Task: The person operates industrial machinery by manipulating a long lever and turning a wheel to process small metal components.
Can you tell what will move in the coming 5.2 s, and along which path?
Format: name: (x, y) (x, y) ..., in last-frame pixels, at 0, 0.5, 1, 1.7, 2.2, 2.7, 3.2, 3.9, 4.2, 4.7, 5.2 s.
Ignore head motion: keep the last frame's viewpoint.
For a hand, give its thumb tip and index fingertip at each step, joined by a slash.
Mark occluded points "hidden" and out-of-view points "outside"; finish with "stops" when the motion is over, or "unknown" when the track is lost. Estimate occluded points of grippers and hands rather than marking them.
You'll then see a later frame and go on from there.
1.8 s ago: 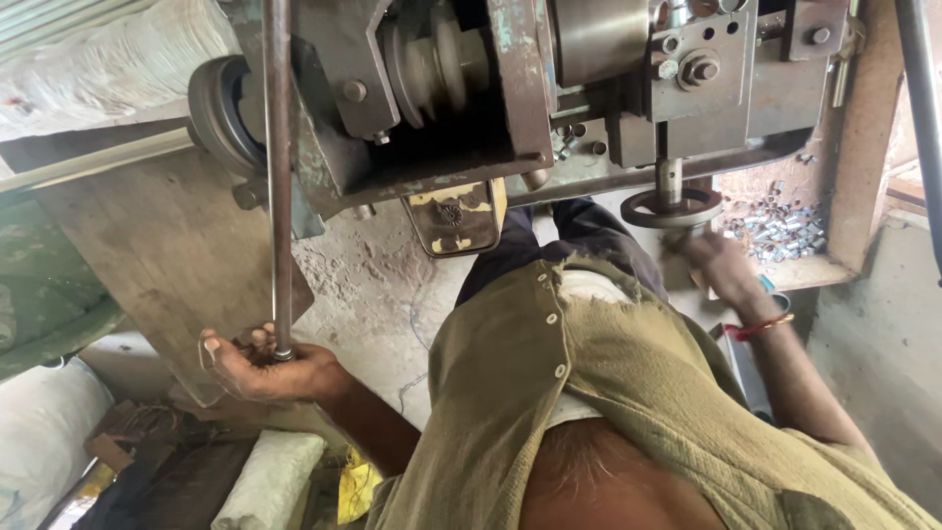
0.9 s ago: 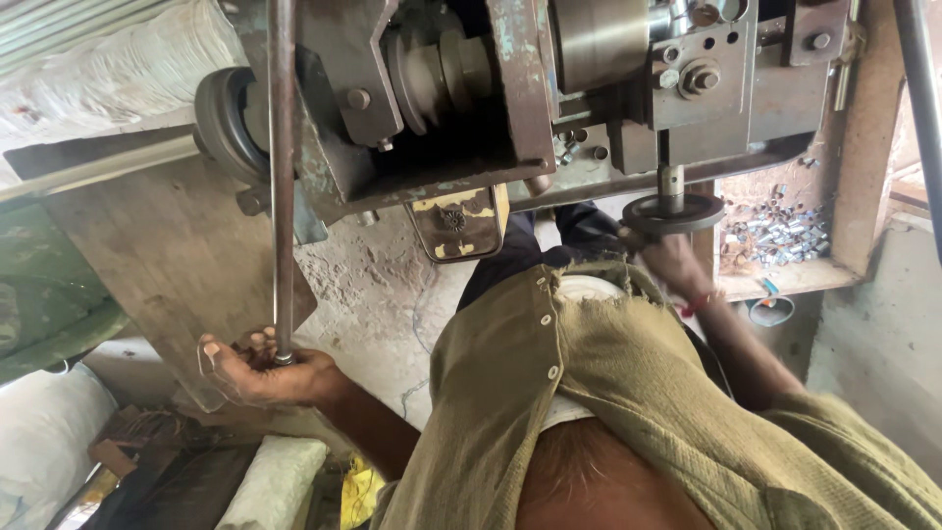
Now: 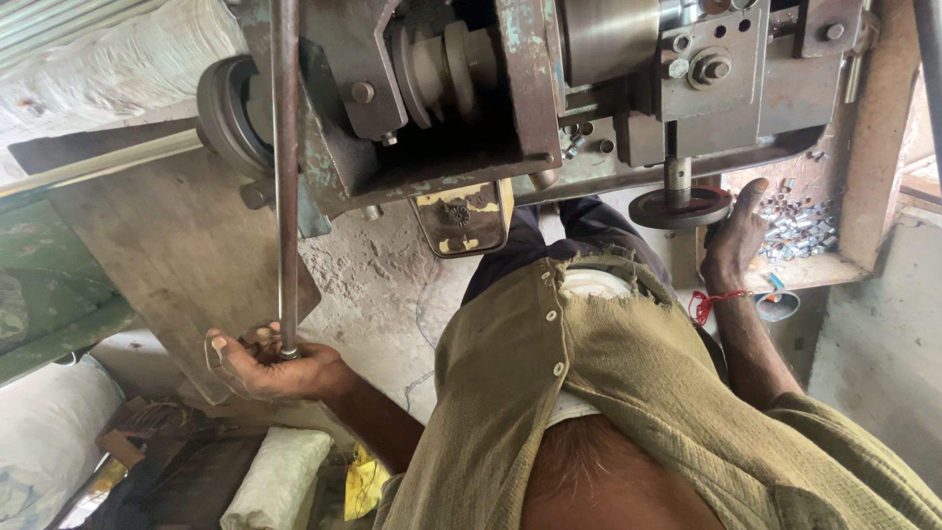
left hand: (268, 325)/(216, 343) (272, 323)/(220, 343) (271, 322)/(216, 340) (238, 345)/(189, 354) (268, 326)/(218, 343) (263, 328)/(225, 342) (274, 325)/(222, 340) (270, 323)/(218, 340) (291, 338)/(257, 351) (287, 337)/(246, 350) (238, 346)/(199, 355)
right hand: (769, 186)/(712, 222) (734, 200)/(696, 208) (686, 242)/(665, 260) (695, 233)/(685, 222) (739, 201)/(696, 210) (771, 190)/(710, 214) (769, 186)/(710, 220) (641, 249)/(643, 245) (679, 213)/(662, 213) (645, 214)/(643, 216) (654, 244)/(642, 252)

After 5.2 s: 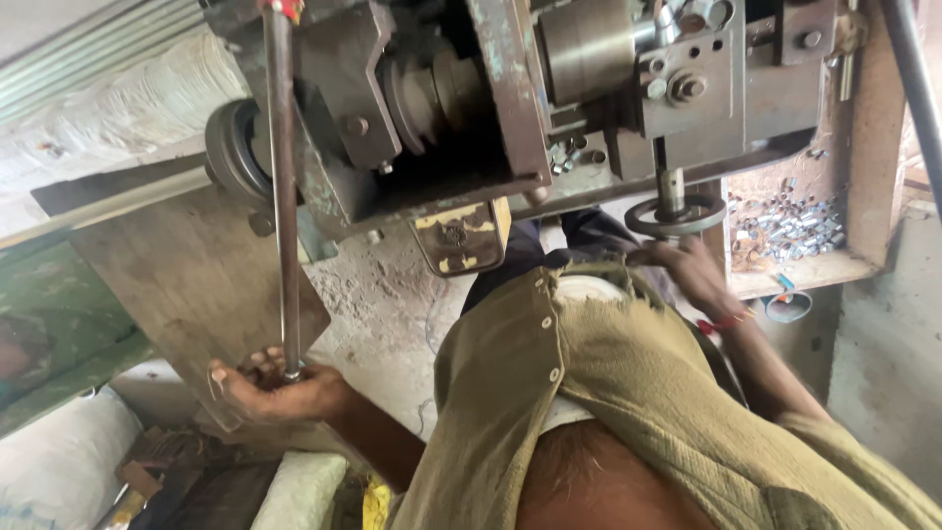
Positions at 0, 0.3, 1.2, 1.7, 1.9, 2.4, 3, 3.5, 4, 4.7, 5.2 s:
long steel lever: (286, 191) (283, 187) (283, 188) (266, 180) (274, 187) (288, 189) (281, 193) (281, 190) (283, 191) (280, 191) (294, 191)
dark metal handwheel: (674, 215) (672, 214) (675, 210) (655, 215) (656, 221) (667, 213) stops
left hand: (243, 365)/(206, 375) (268, 348)/(228, 364) (237, 373)/(223, 354) (194, 347)/(195, 331) (218, 364)/(200, 343) (275, 357)/(234, 372) (219, 370)/(218, 349) (243, 368)/(209, 362) (269, 352)/(225, 363) (274, 349)/(219, 365) (279, 353)/(239, 373)
right hand: (650, 250)/(639, 259) (656, 214)/(647, 218) (761, 189)/(719, 235) (714, 205)/(675, 233) (616, 241)/(611, 247) (626, 231)/(623, 233) (691, 240)/(680, 234) (741, 201)/(693, 209) (754, 195)/(698, 225) (681, 211)/(673, 215) (662, 208)/(657, 223)

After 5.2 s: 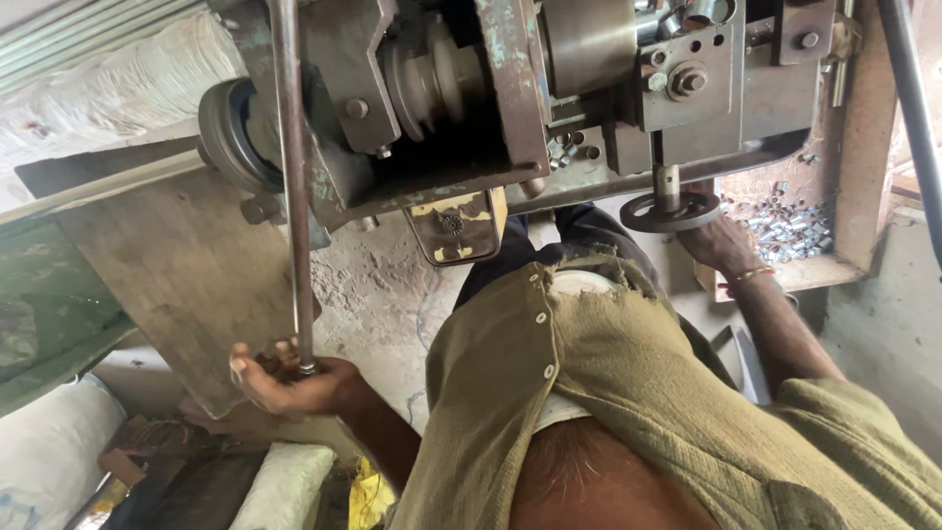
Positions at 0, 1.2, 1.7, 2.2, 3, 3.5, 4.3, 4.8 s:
left hand: (279, 347)/(238, 366) (274, 343)/(225, 360) (264, 345)/(215, 356) (276, 337)/(220, 355) (269, 340)/(214, 359) (268, 336)/(216, 355) (263, 352)/(220, 354) (268, 345)/(222, 362)
right hand: (663, 206)/(657, 222) (756, 193)/(703, 225) (755, 186)/(701, 221) (704, 233)/(684, 239) (687, 220)/(681, 224) (750, 199)/(698, 216) (679, 219)/(667, 251) (641, 253)/(638, 269)

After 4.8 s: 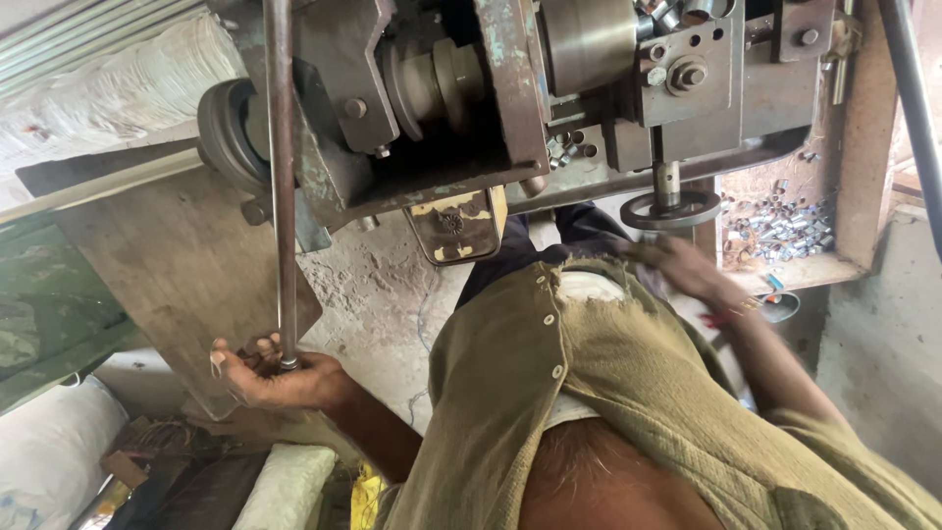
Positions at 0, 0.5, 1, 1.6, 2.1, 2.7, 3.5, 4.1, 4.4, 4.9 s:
left hand: (266, 340)/(220, 357) (235, 353)/(196, 358) (273, 332)/(212, 352) (265, 331)/(212, 351) (267, 329)/(216, 347) (272, 341)/(232, 356) (264, 336)/(209, 355) (264, 334)/(214, 354) (268, 335)/(212, 354) (216, 357)/(191, 351)
right hand: (640, 251)/(637, 267) (638, 238)/(635, 240) (703, 209)/(678, 228) (764, 189)/(712, 230) (629, 226)/(625, 247) (657, 213)/(649, 214) (697, 212)/(674, 219) (760, 185)/(703, 214) (757, 182)/(699, 210) (661, 217)/(658, 227)

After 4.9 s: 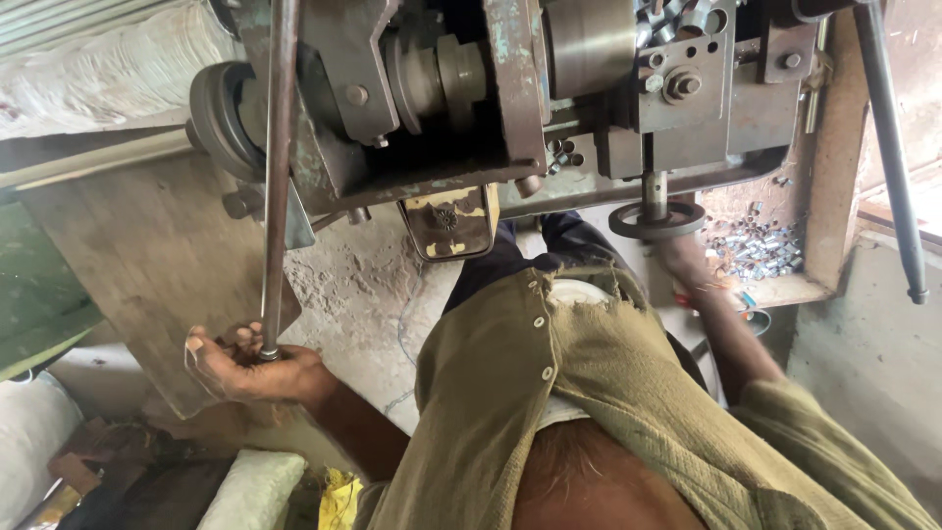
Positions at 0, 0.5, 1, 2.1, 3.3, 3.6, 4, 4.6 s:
left hand: (196, 348)/(169, 341) (260, 336)/(226, 348) (233, 339)/(188, 342) (250, 326)/(194, 345) (202, 347)/(196, 323) (243, 334)/(192, 340) (232, 338)/(192, 337) (254, 328)/(197, 343)
right hand: (645, 222)/(642, 233) (660, 225)/(643, 219) (648, 221)/(644, 220) (738, 198)/(676, 216) (655, 244)/(643, 247) (632, 233)/(620, 231) (736, 197)/(684, 224) (738, 193)/(687, 226)

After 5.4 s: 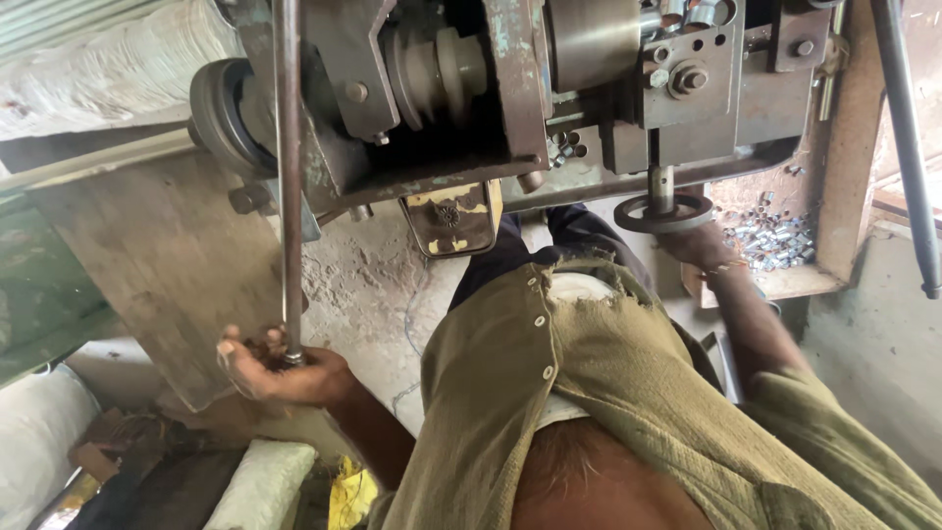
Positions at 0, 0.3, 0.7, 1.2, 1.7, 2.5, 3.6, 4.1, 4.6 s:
left hand: (265, 336)/(228, 349) (214, 354)/(195, 341) (239, 341)/(190, 348) (248, 332)/(203, 346) (253, 330)/(208, 347) (261, 342)/(222, 355) (251, 323)/(206, 339) (230, 341)/(194, 345) (253, 332)/(209, 342)
right hand: (647, 218)/(637, 216) (621, 240)/(615, 244) (639, 233)/(627, 236) (752, 191)/(698, 221) (728, 196)/(686, 218) (652, 217)/(640, 215) (749, 192)/(693, 214) (751, 185)/(689, 208) (695, 212)/(680, 213)

